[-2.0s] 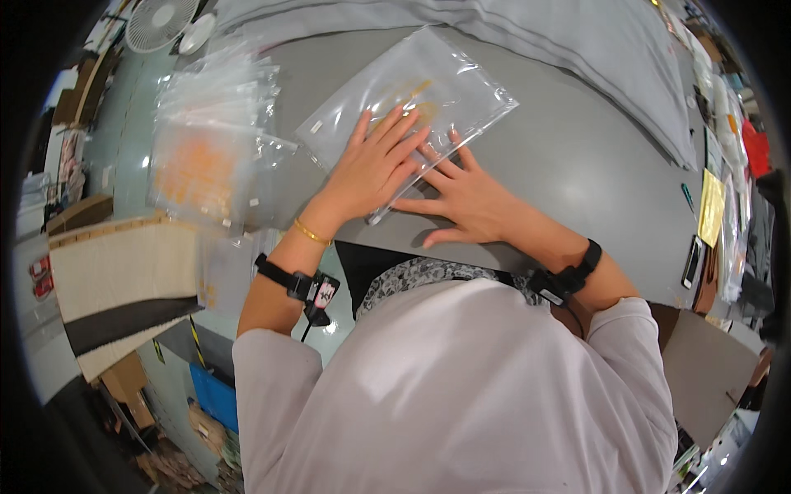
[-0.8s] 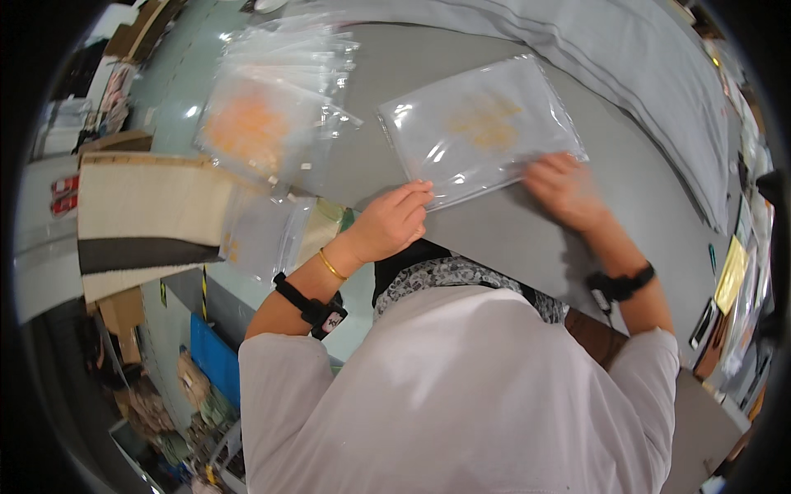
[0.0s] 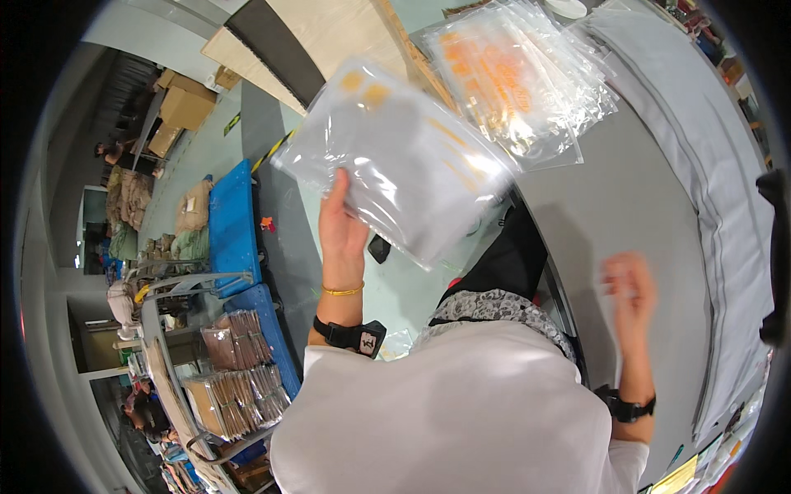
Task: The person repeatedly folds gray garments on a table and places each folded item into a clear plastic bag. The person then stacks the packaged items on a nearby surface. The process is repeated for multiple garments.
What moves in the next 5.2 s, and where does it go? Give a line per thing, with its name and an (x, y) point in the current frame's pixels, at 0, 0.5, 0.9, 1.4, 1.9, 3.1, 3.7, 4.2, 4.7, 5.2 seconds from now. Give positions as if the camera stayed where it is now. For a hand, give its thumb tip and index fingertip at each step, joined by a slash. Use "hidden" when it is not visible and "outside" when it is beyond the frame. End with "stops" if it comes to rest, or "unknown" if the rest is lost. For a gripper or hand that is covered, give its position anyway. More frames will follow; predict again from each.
clear bag packed with gray garment: (398, 161) (395, 157) (410, 167) (399, 143) (395, 141) (408, 154) (403, 153) (415, 155) (417, 152) (403, 149)
left hand: (344, 173)/(354, 158) (369, 177)/(383, 166) (373, 205)/(383, 206) (351, 188)/(354, 196) (361, 158)/(369, 165) (378, 170)/(371, 174) (369, 166)/(359, 170) (397, 150)/(392, 131) (408, 164)/(404, 139) (431, 213)/(439, 210)
right hand: (608, 274)/(603, 269) (441, 189)/(441, 189) (459, 173)/(449, 175) (438, 154)/(430, 159) (402, 142)/(412, 129) (400, 155)/(403, 127) (410, 144)/(416, 127) (435, 182)/(436, 183) (436, 198)/(436, 205) (497, 260)/(494, 250)

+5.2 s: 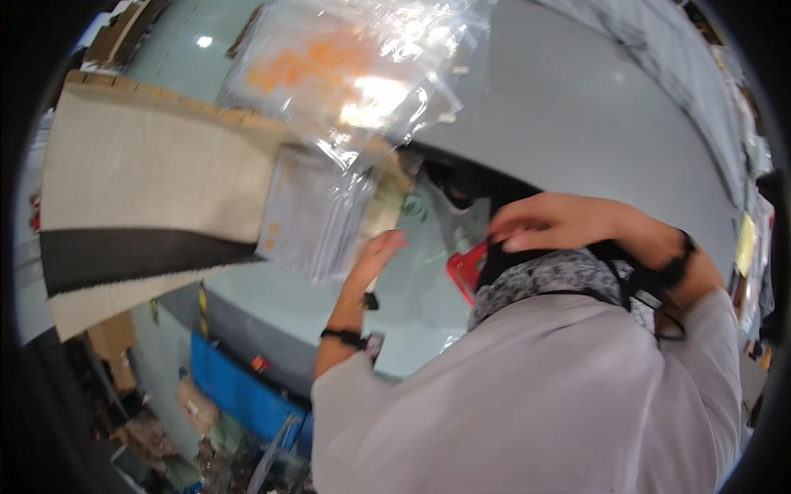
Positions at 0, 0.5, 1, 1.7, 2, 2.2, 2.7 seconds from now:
gray garment: hidden hidden hidden (653, 27) (651, 35) (672, 38) (701, 104)
left hand: (384, 240)/(386, 230) (361, 217)/(359, 207) (369, 227)/(360, 208) (337, 191)/(345, 188) (518, 47)/(516, 56) (612, 21)/(607, 41) outside/(530, 7)
right hand: (514, 249)/(495, 238) (642, 235)/(628, 231) (647, 225)/(634, 231) (711, 170)/(712, 169) (711, 156)/(710, 149) (741, 154)/(735, 146) (725, 244)/(729, 238)

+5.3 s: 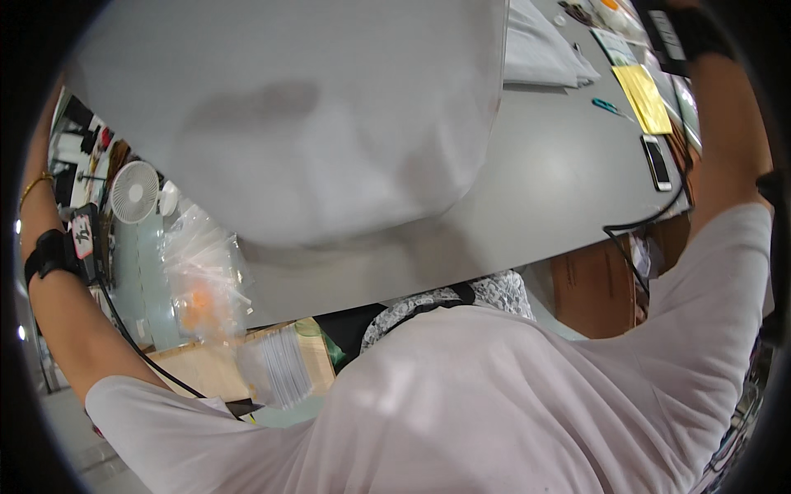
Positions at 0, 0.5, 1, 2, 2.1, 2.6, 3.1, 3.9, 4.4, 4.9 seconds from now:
gray garment: (321, 111) (165, 113) (382, 228) (373, 185) (372, 178) (379, 165) (359, 201) (358, 191) stops
clear plastic zip bag: hidden hidden hidden hidden hidden hidden hidden (198, 300) (206, 298) (257, 349)
right hand: (627, 48)/(620, 42) (707, 102)/(694, 79) (582, 275)/(576, 271) (548, 179)/(552, 166) (526, 127)/(533, 126) (513, 143)/(528, 140) (359, 209)/(358, 184) (416, 172)/(392, 149) (372, 223)/(342, 193) (256, 264)/(240, 267)

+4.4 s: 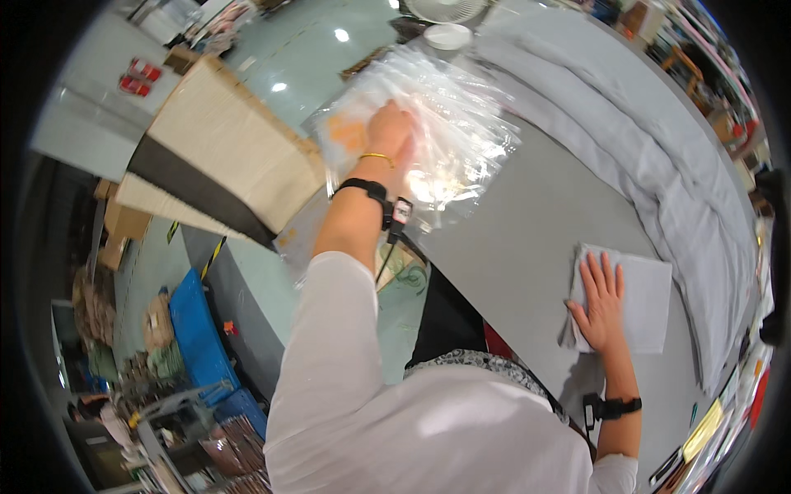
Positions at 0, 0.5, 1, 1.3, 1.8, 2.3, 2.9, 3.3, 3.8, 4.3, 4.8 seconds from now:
gray garment: (624, 303) (624, 303) (624, 303) (624, 303) (614, 294) (605, 341) (588, 298) (592, 272) (591, 260) (595, 257) (601, 256)
clear plastic zip bag: (377, 138) (485, 329) (471, 406) (542, 377) (628, 223) (578, 252) (619, 283) (596, 268) (594, 262) (599, 260) (604, 259)
left hand: (405, 113)/(396, 110) (511, 249)/(511, 244) (451, 321)/(449, 313) (480, 347)/(493, 338) (595, 242)/(599, 215) (553, 304)/(564, 286) (576, 307)/(608, 308) (540, 386)/(569, 362) (556, 365)/(579, 326) (516, 284)/(536, 281) (518, 281)/(525, 281)
right hand: (571, 304)/(586, 263) (535, 242)/(538, 234) (589, 345)/(596, 348) (586, 378)/(590, 372) (631, 300)/(654, 278) (589, 333)/(607, 316) (574, 294)/(596, 267) (589, 314)/(587, 289) (566, 298)/(567, 270) (546, 310)/(558, 266) (528, 298)/(535, 292)

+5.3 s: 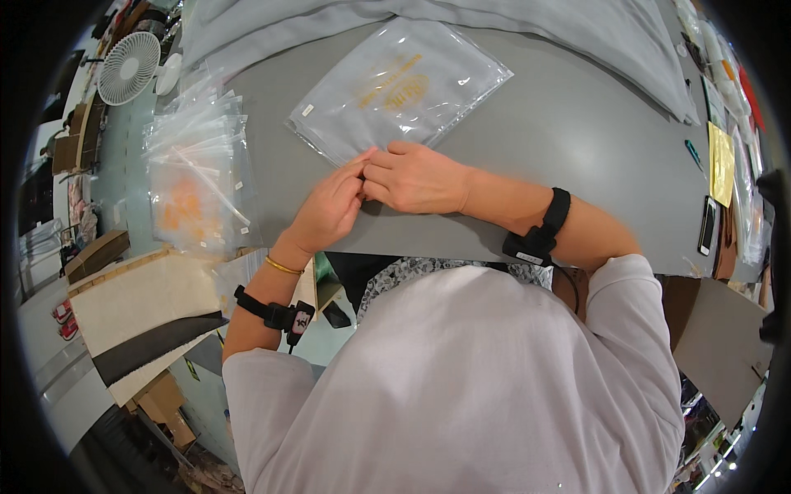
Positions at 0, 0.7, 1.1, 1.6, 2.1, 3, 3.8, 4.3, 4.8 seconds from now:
gray garment: (402, 93) (394, 136) (401, 115) (333, 259) (207, 314) (250, 285) stops
clear plastic zip bag: (402, 93) (396, 136) (404, 114) (336, 255) (208, 314) (250, 285) stops
gray garment: (531, 15) (531, 15) (531, 15) (531, 15) (531, 15) outside outside (581, 85) (433, 62)
left hand: (357, 193)/(360, 189) (403, 172)/(401, 121) (407, 153)/(398, 110) (328, 320)/(332, 293) (208, 359)/(194, 342) (209, 190)/(223, 180) outside (233, 70)/(247, 58) (181, 66)/(194, 48)
right hand: (387, 191)/(384, 184) (421, 144)/(396, 93) (422, 133)/(393, 84) (360, 272)/(315, 238) (378, 220)/(343, 198) (614, 66)/(619, 60) (657, 83)/(660, 81) (663, 290)/(667, 281) (702, 260)/(705, 251)

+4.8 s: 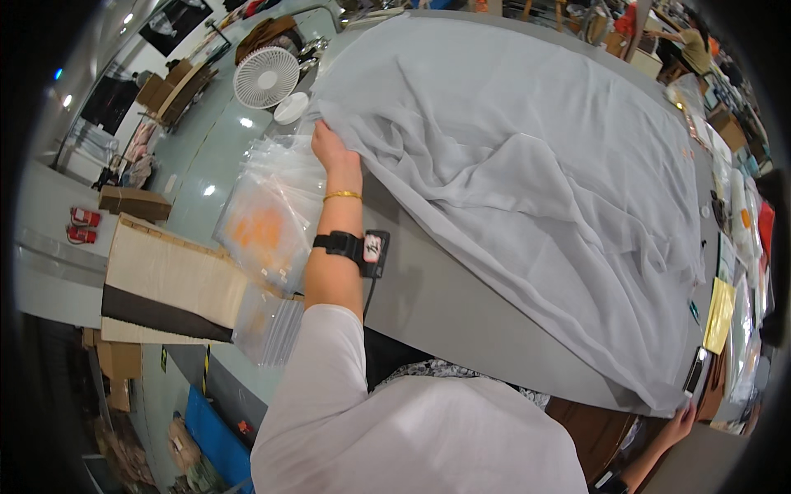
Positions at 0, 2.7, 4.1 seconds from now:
gray garment: (519, 228) (474, 0) (519, 282)
left hand: (318, 114)/(332, 105) (137, 99)/(131, 88) (604, 208)/(602, 205)

